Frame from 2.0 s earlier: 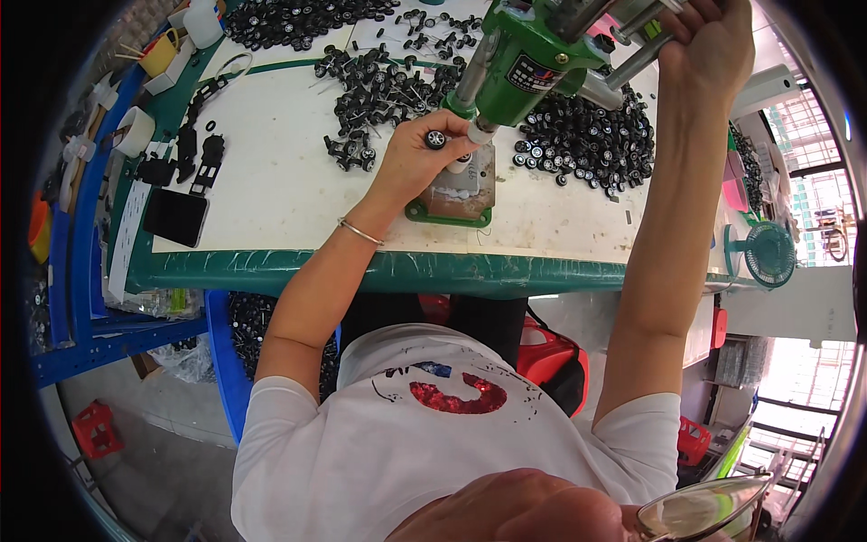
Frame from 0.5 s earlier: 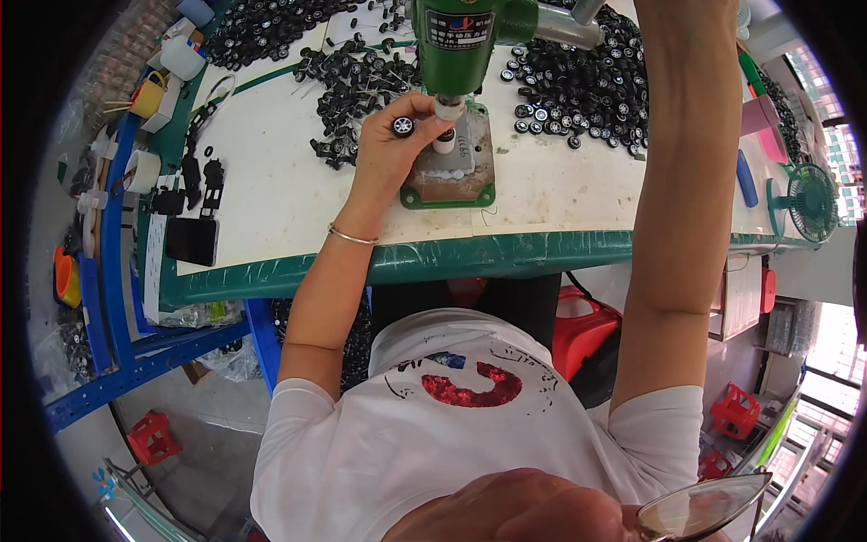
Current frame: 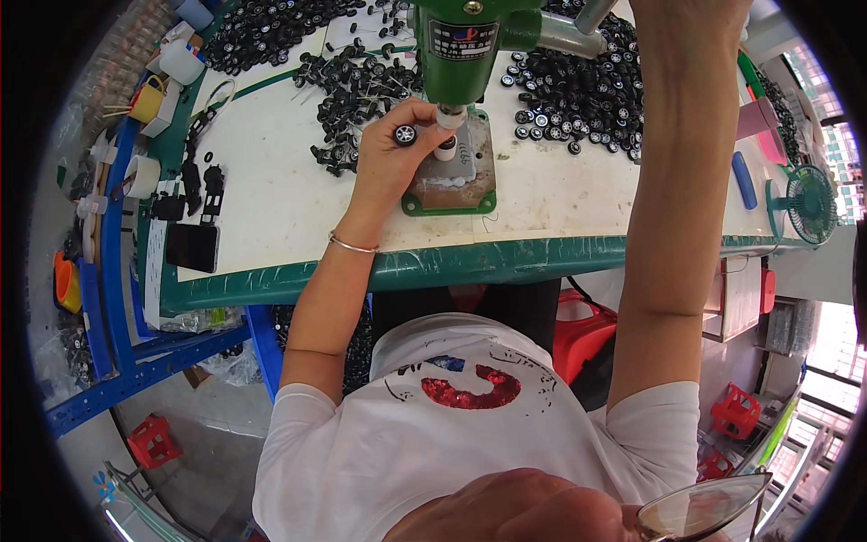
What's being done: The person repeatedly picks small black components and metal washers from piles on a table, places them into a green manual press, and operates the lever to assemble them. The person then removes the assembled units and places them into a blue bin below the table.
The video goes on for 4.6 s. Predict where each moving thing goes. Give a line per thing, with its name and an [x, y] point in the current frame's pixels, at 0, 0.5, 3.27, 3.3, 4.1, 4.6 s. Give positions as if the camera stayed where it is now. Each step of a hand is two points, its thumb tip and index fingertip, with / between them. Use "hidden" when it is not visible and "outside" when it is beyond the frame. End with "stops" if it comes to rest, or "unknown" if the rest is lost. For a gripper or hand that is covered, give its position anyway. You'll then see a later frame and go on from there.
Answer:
metal press lever with red knob: hidden [599, 15] [645, 33] [644, 32] outside outside
axle with black wheels: [405, 135] [405, 135] [412, 138] [412, 137] [371, 108] [323, 166]
axle with black wheels: [447, 137] [447, 136] [452, 135] [451, 134] [404, 103] [332, 158]
left hand: [450, 131]/[448, 122] [447, 130]/[447, 124] [447, 127]/[450, 119] [447, 127]/[450, 119] [409, 98]/[410, 85] [353, 164]/[345, 158]

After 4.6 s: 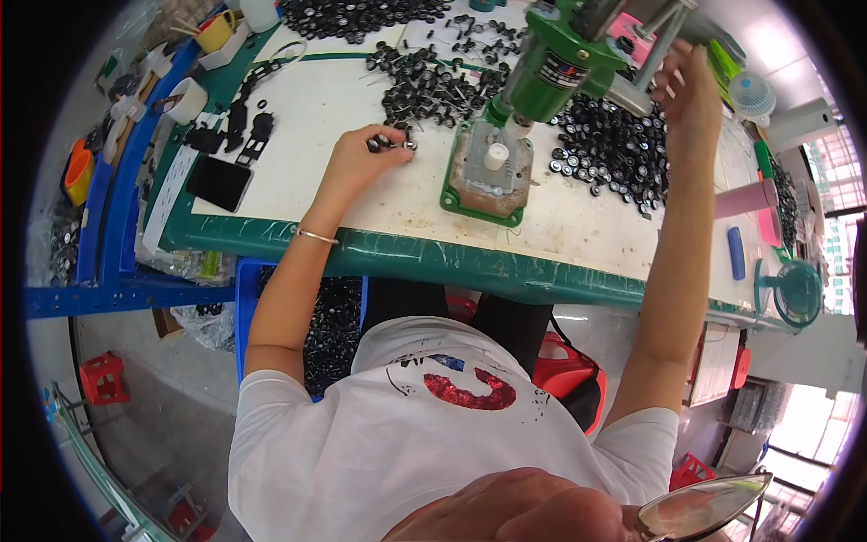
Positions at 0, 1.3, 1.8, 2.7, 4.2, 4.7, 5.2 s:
metal press lever with red knob: [660, 47] [663, 41] [663, 41] [659, 43] [671, 70] [657, 58] [661, 52]
axle with black wheels: [374, 145] [402, 148] [428, 149] [472, 136] [474, 135] [348, 145] [374, 147]
axle with black wheels: [385, 141] [410, 155] [437, 153] [477, 135] [488, 130] [356, 142] [380, 141]
axle with black wheels: [408, 145] [443, 149] [442, 127] [492, 134] [507, 142] [365, 150] [390, 145]
left hand: [403, 151]/[396, 145] [443, 141]/[449, 132] [465, 142]/[476, 136] [512, 147]/[507, 134] [509, 141]/[508, 119] [389, 145]/[381, 142] [414, 146]/[411, 143]
right hand: [690, 53]/[665, 46] [503, 159]/[506, 146] [537, 173]/[538, 157] [702, 4]/outside outside/[721, 12] [661, 48]/[647, 45] [554, 166]/[555, 162]

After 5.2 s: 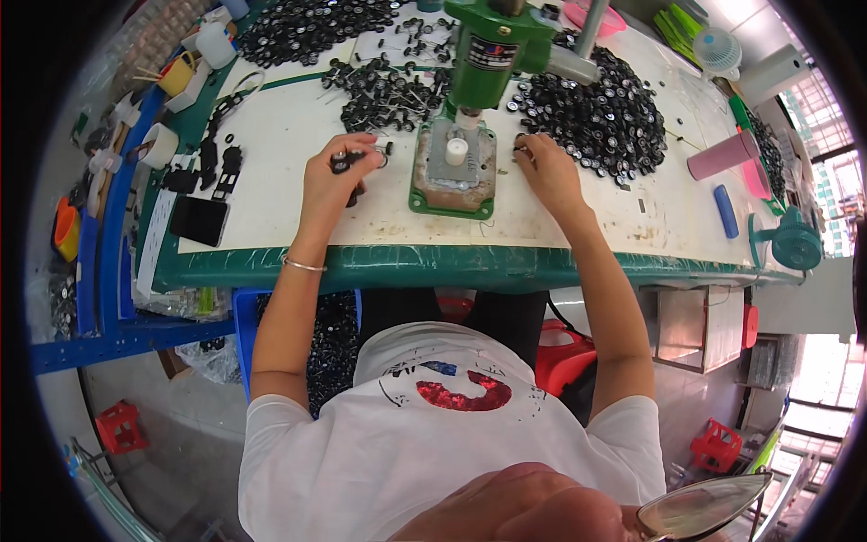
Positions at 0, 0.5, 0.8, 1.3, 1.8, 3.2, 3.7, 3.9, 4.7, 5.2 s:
metal press lever with red knob: [593, 24] [593, 24] [593, 24] [593, 24] [590, 15] [557, 14] [576, 10] [591, 6] stops
axle with black wheels: [339, 164] [373, 145] [390, 140] [431, 138] [434, 132] [435, 138] [334, 168] [346, 165] hidden hidden
axle with black wheels: [343, 157] [381, 152] [394, 137] [431, 129] [436, 124] [437, 129] [339, 164] [346, 157] hidden hidden
axle with black wheels: [354, 160] [393, 144] [408, 134] [451, 131] [454, 125] [455, 130] [350, 154] [361, 155] hidden hidden
axle with black wheels: [379, 159] [407, 132] [426, 127] [470, 131] [467, 141] [468, 143] [363, 153] [376, 154] hidden hidden
small black wheel: [520, 149] [512, 148] [458, 147] [460, 149] [462, 151] hidden hidden hidden hidden hidden
left hand: [377, 157]/[373, 155] [406, 137]/[410, 128] [431, 138]/[424, 128] [470, 145]/[462, 134] [480, 139]/[474, 125] [475, 145]/[468, 131] [362, 145]/[365, 129] [375, 163]/[374, 155] [375, 160]/[377, 143] [363, 157]/[373, 144]
right hand: [522, 153]/[522, 149] [512, 155]/[514, 143] [465, 158]/[464, 140] [525, 125]/[527, 102] outside outside/[696, 3] outside [554, 110]/[553, 101] [478, 153]/[472, 136] [467, 153]/[463, 140]

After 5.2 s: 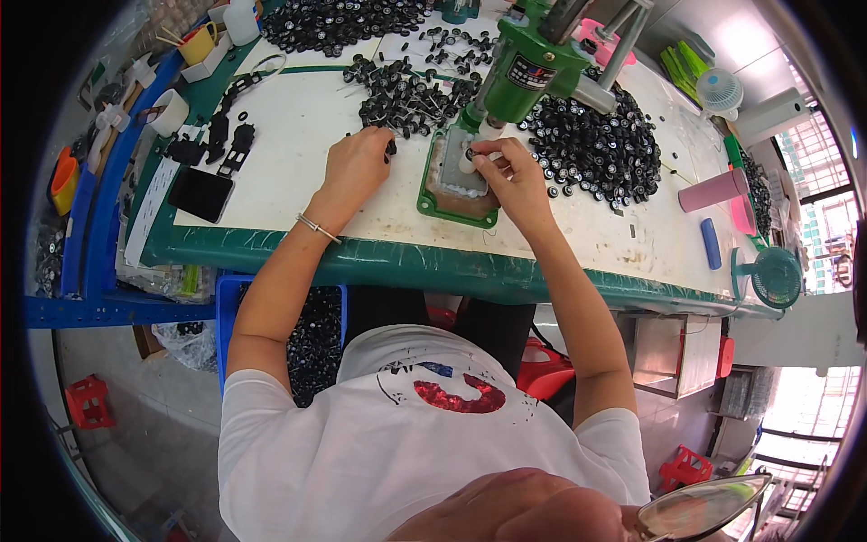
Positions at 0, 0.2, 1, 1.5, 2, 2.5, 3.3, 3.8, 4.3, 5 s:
metal press lever with red knob: [626, 43] [626, 43] [626, 43] [626, 43] [626, 43] [626, 43] [624, 67] [630, 70] [626, 84] [631, 65]
axle with black wheels: [390, 148] [384, 149] [423, 164] [477, 169] [472, 152] [484, 146] [478, 150] [478, 151] [474, 153] [474, 138]
left hand: [375, 154]/[386, 143] [369, 154]/[376, 148] [435, 179]/[431, 173] [454, 189]/[457, 175] [468, 169]/[464, 163] [481, 150]/[478, 143] [479, 150]/[483, 142] [479, 152]/[479, 145] [476, 151]/[476, 144] [482, 143]/[480, 126]
right hand: [479, 163]/[476, 150] [490, 171]/[491, 148] [473, 200]/[469, 180] [471, 184]/[468, 156] [497, 183]/[497, 150] [633, 122]/[622, 105] outside/[691, 0] [721, 1]/[707, 29] [741, 34]/[713, 63] outside/[679, 8]

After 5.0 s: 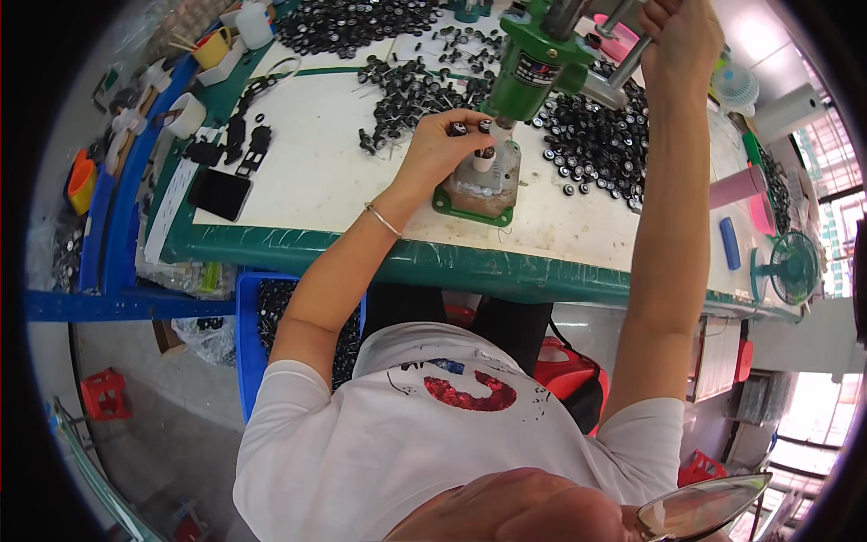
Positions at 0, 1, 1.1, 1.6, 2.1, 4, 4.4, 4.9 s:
metal press lever with red knob: [634, 57] [621, 52] [621, 52] [621, 52] [621, 52] [653, 85] [682, 83] [690, 68]
axle with black wheels: hidden hidden hidden [389, 154] [412, 171] [487, 155] [487, 151] [493, 148]
small black wheel: hidden [564, 187] [566, 188] [511, 159] [483, 153] [484, 162] [484, 157] [484, 152]
left hand: [493, 141]/[490, 125] [372, 157]/[365, 143] [386, 149]/[381, 134] [396, 162]/[390, 151] [408, 180]/[404, 167] [492, 156]/[494, 148] [493, 151]/[493, 132] [500, 149]/[500, 135]
right hand: outside [564, 197]/[568, 185] [564, 197]/[568, 185] [512, 172]/[512, 152] [482, 166]/[485, 146] [753, 27]/[727, 73] [735, 47]/[712, 84] [721, 30]/[715, 59]

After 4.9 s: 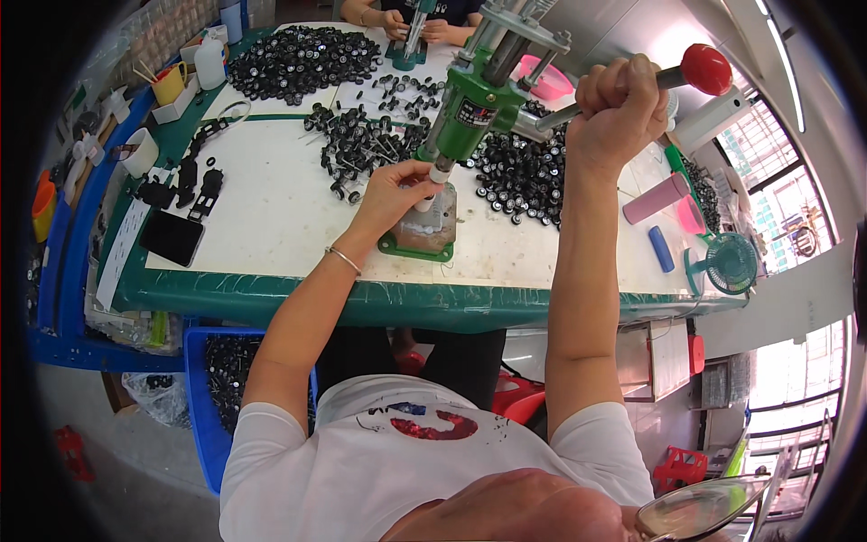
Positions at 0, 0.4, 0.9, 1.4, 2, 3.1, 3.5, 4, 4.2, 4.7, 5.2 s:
metal press lever with red knob: [610, 98] [567, 66] [579, 66] [564, 64] [521, 81] [529, 98] [533, 91] [542, 103] [535, 106] [543, 98] [543, 98]
axle with black wheels: [432, 188] [427, 175] [420, 171] [406, 166] [385, 205] [359, 228] [315, 221] [358, 201] [348, 192] [376, 162] [384, 170]
axle with black wheels: hidden hidden hidden hidden hidden [372, 193] [372, 193] [374, 203] [367, 190] [393, 156] [409, 166]
small black wheel: [425, 192] [425, 189] [422, 185] [406, 181] hidden [369, 238] [321, 236] hidden hidden hidden hidden
small black wheel: hidden hidden hidden hidden hidden hidden hidden hidden hidden [504, 201] [437, 188]
left hand: [439, 189]/[438, 176] [432, 172]/[435, 164] [424, 161]/[430, 160] [410, 160]/[417, 155] [379, 196]/[397, 194] [359, 219]/[370, 205] [322, 225]/[333, 206] [360, 205]/[365, 196] [358, 203]/[358, 195] [391, 162]/[396, 157] [406, 179]/[404, 168]
right hand: [636, 62]/[629, 88] [583, 3]/[583, 22] [585, 16]/[581, 30] [577, 6]/[573, 25] [541, 2]/[538, 17] [554, 1]/[547, 16] [557, 4]/[549, 17] [563, 8]/[556, 22] [573, 29]/[551, 38] [503, 209]/[505, 195] [441, 185]/[436, 179]

